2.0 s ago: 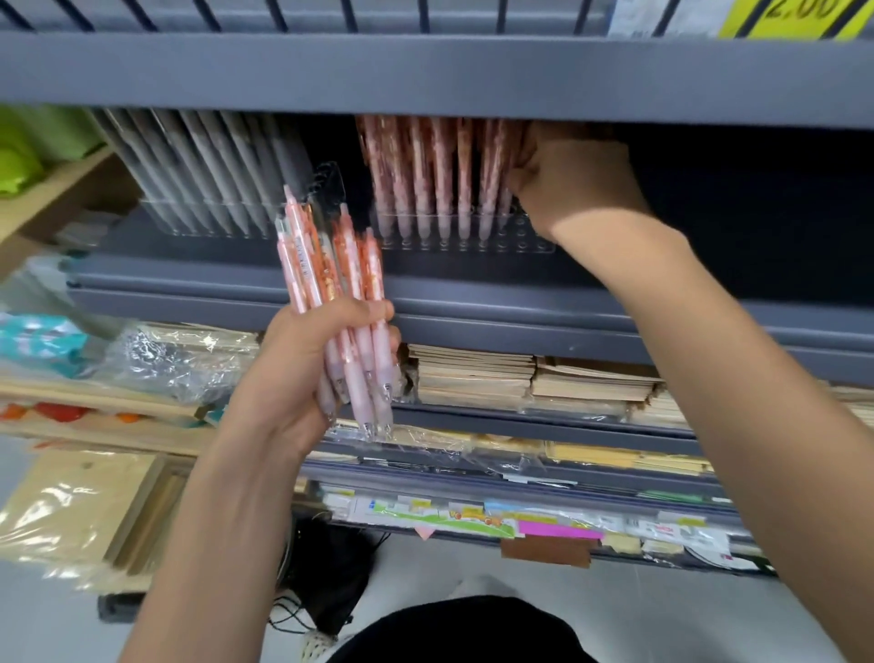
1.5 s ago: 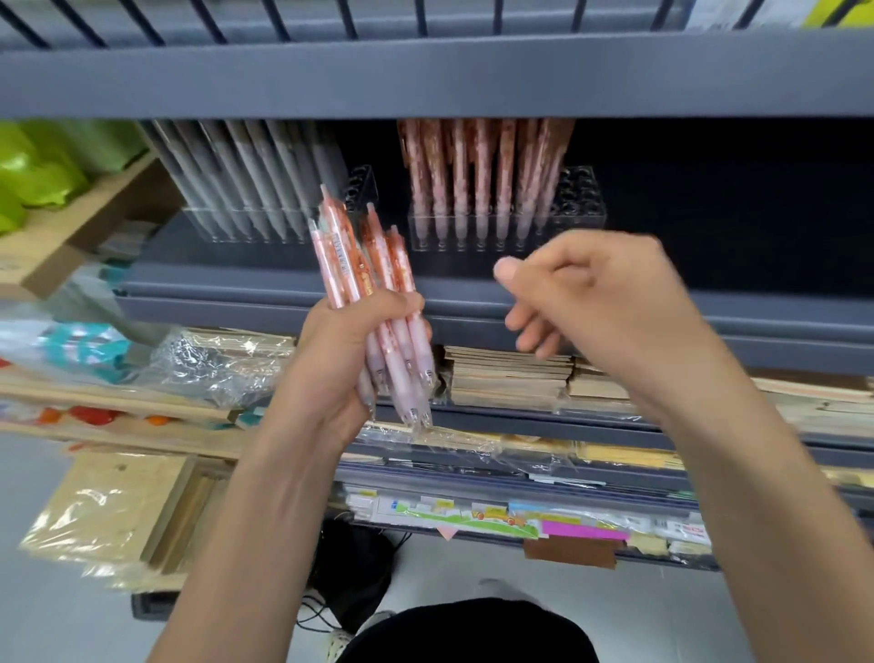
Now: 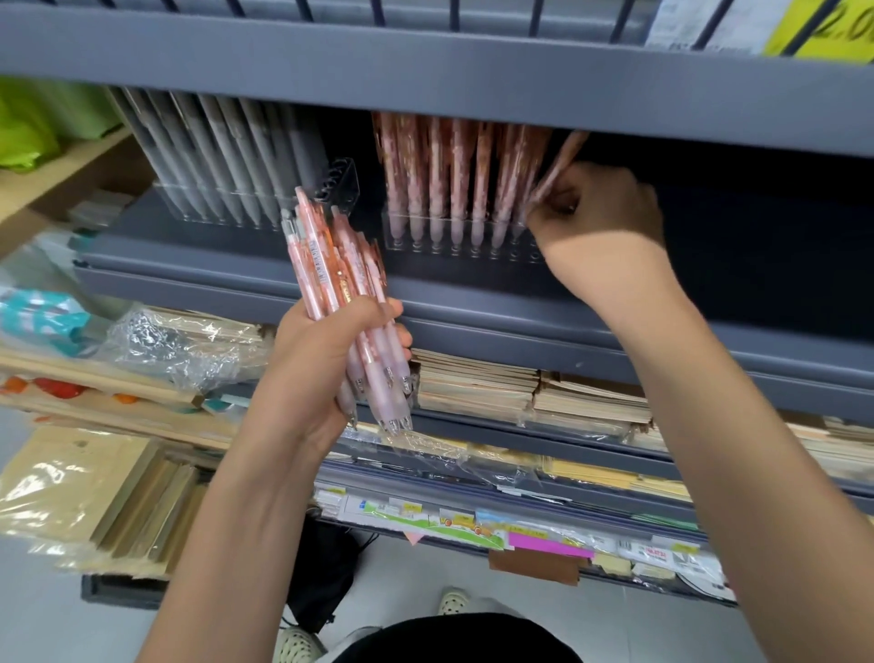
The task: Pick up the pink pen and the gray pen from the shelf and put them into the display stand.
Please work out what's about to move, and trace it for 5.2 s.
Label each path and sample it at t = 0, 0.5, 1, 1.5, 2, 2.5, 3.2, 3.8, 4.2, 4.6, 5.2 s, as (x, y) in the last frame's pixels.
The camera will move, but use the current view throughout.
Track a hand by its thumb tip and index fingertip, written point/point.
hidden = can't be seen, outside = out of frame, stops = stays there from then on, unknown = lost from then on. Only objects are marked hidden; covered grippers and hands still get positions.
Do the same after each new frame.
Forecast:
bunch of pink and gray pens: (350, 312) (334, 321) (338, 321) (369, 309) (358, 297) (374, 302) (373, 307) (369, 314) (361, 335) (359, 341) (377, 342)
pink pen: (553, 178) (545, 183) (534, 187) stops
pink pen: hidden hidden hidden hidden hidden (417, 321) (416, 259) (698, 201) (588, 155) (557, 155) (548, 160)
left hand: (393, 309)/(389, 298) (377, 319)/(376, 310) (377, 319)/(379, 310) (414, 304)/(409, 297) (401, 288)/(403, 287) (435, 281)/(421, 291) (424, 297)/(416, 287) (415, 300)/(415, 287) (410, 321)/(409, 305) (406, 330)/(408, 314) (426, 337)/(424, 315)
right hand: (541, 201)/(542, 208) (518, 182)/(543, 188) (510, 207)/(529, 217) (413, 386)/(432, 388) (441, 415)/(441, 409) (421, 363)/(436, 364) (468, 303)/(441, 328) (623, 232)/(652, 211) (568, 161)/(566, 171) (520, 174)/(554, 143) (524, 170)/(533, 125)

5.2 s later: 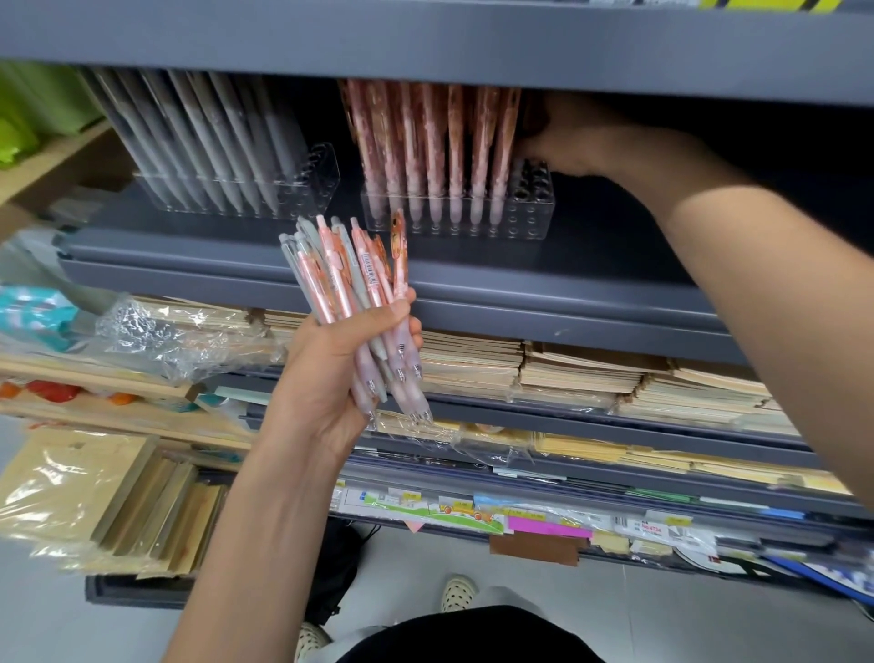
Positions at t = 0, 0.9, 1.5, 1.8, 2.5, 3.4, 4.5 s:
bunch of pink and gray pens: (359, 317) (386, 303) (372, 296) (352, 299) (345, 312) (364, 310) (369, 325)
pink pen: hidden (503, 233) (529, 134) (529, 136) (547, 144) (523, 145) (524, 141)
pink pen: hidden hidden hidden hidden (392, 287) (412, 284) (567, 148)
left hand: (406, 307)/(406, 291) (433, 295)/(434, 282) (422, 297)/(409, 279) (400, 296)/(391, 281) (394, 304)/(381, 285) (413, 309)/(402, 290) (418, 324)/(404, 296)
right hand: (499, 148)/(507, 103) (508, 209)/(503, 216) (557, 94)/(557, 97) (559, 89)/(561, 80) (578, 94)/(573, 103) (523, 134)/(528, 137) (620, 126)/(607, 112)

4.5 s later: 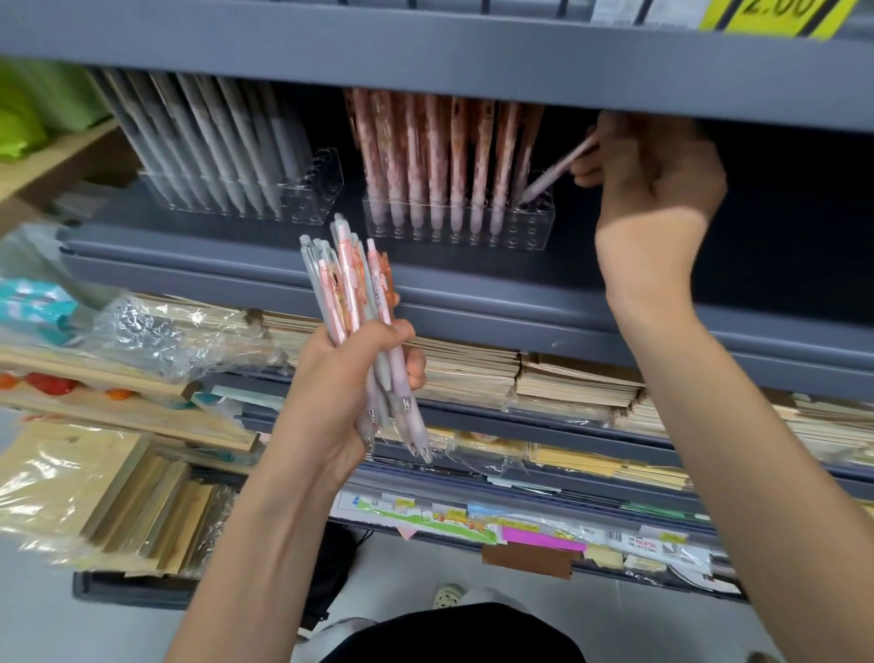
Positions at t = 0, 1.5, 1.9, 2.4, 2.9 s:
bunch of pink and gray pens: (366, 331) (378, 325) (360, 331) (351, 334) (329, 337)
pink pen: (568, 161) (521, 160) (521, 160) (521, 160) hidden
pink pen: hidden (429, 322) (589, 185) (567, 160) (533, 170)
left hand: (414, 331)/(402, 302) (433, 336)/(425, 320) (406, 337)/(396, 300) (396, 342)/(389, 307) (373, 337)/(368, 311)
right hand: (621, 142)/(608, 128) (438, 267)/(438, 285) (614, 181)/(615, 155) (594, 148)/(597, 137) (534, 154)/(546, 129)

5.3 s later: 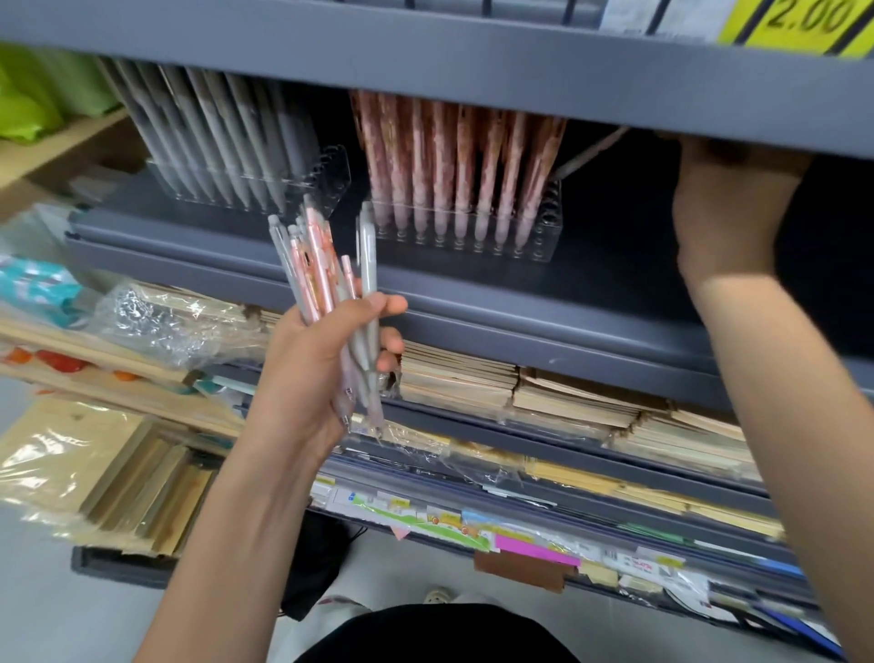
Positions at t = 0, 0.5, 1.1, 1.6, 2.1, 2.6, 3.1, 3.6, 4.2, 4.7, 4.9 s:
bunch of pink and gray pens: (333, 314) (338, 321) (352, 344) (353, 341) (362, 340) (275, 330) (156, 321) (142, 319) (147, 340) (154, 340) (174, 345)
pink pen: hidden hidden (569, 151) (557, 172) (557, 172) hidden hidden hidden hidden hidden hidden
gray pen: (369, 284) (375, 290) (391, 316) (393, 315) (417, 326) (374, 281) (294, 141) (295, 135) (280, 140) stops
pink pen: hidden hidden hidden hidden (391, 324) (304, 356) (185, 340) (169, 339) (174, 351) (180, 334) (203, 347)
left hand: (384, 297)/(372, 289) (384, 305)/(367, 289) (392, 327)/(387, 319) (391, 333)/(394, 319) (412, 344)/(413, 326) (327, 324)/(324, 316) (198, 312)/(188, 288) (186, 310)/(170, 306) (191, 336)/(182, 334) (185, 345)/(215, 325) (217, 346)/(229, 330)

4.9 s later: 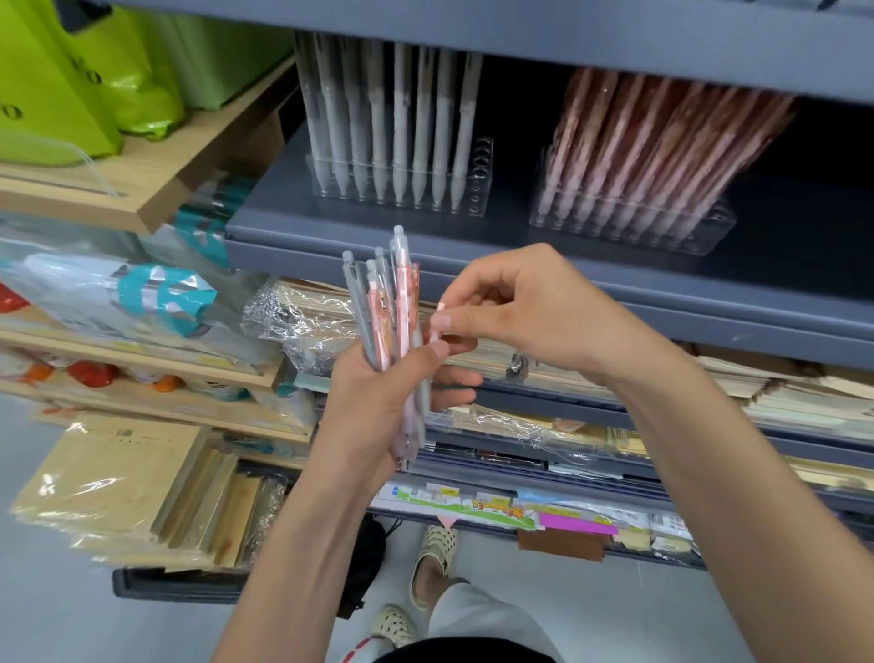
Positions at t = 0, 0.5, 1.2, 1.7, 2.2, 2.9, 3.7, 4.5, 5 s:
bunch of pink and gray pens: (393, 344) (464, 363) (617, 327) (602, 327) (578, 332) (452, 334) (338, 317) (343, 322) (355, 317)
pink pen: (432, 344) (568, 315) outside (734, 169) (724, 173) hidden hidden hidden hidden
gray pen: hidden hidden (653, 307) (636, 308) (617, 309) (536, 282) (527, 101) (489, 131) (487, 124)
pink pen: hidden hidden hidden hidden hidden (475, 321) (360, 310) (366, 318) (387, 303)
left hand: (440, 343)/(447, 326) (507, 365)/(518, 374) (658, 316)/(649, 322) (635, 314)/(640, 322) (614, 316)/(616, 327) (515, 319)/(504, 333) (370, 284)/(377, 319) (368, 293)/(385, 310) (386, 293)/(411, 314)
right hand: (435, 325)/(442, 327) (626, 262)/(616, 259) outside (788, 131)/(769, 121) (749, 153)/(739, 140) (547, 239)/(554, 243) (534, 113)/(525, 105) (508, 121)/(488, 147) (438, 213)/(433, 226)

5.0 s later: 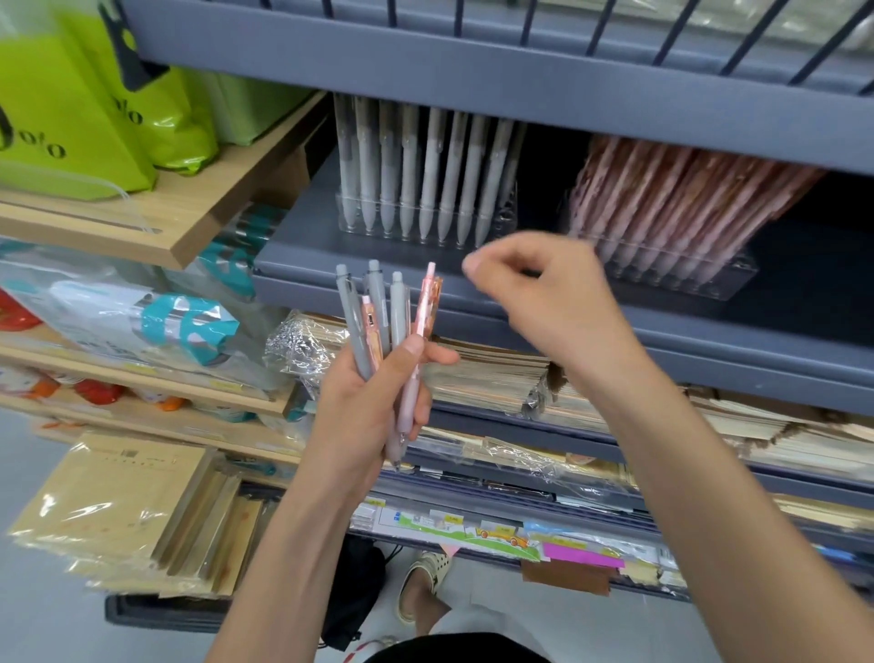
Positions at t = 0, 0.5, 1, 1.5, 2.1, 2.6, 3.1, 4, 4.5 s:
bunch of pink and gray pens: (382, 358) (514, 394) (619, 362) (626, 365) (583, 376) (478, 406) (408, 382) (342, 382) (350, 398)
pink pen: (417, 347) (626, 333) outside (780, 232) (831, 211) hidden hidden hidden hidden
gray pen: hidden (545, 393) (671, 364) (681, 360) (637, 372) (532, 406) (483, 326) (526, 165) (518, 167)
gray pen: hidden hidden (625, 342) (631, 342) (589, 352) (496, 380) (428, 359) (366, 368) (376, 382)
left hand: (415, 336)/(436, 354) (555, 372)/(559, 381) (663, 335)/(646, 347) (666, 338)/(648, 344) (619, 351)/(605, 360) (518, 381)/(522, 385) (452, 360)/(454, 363) (368, 353)/(375, 367) (369, 370)/(379, 383)
right hand: (469, 259)/(463, 271) (653, 297)/(640, 303) outside (797, 191)/(793, 210) (757, 244)/(745, 260) (551, 328)/(549, 344) (484, 304)/(488, 297) (556, 140)/(555, 153) (536, 153)/(540, 146)

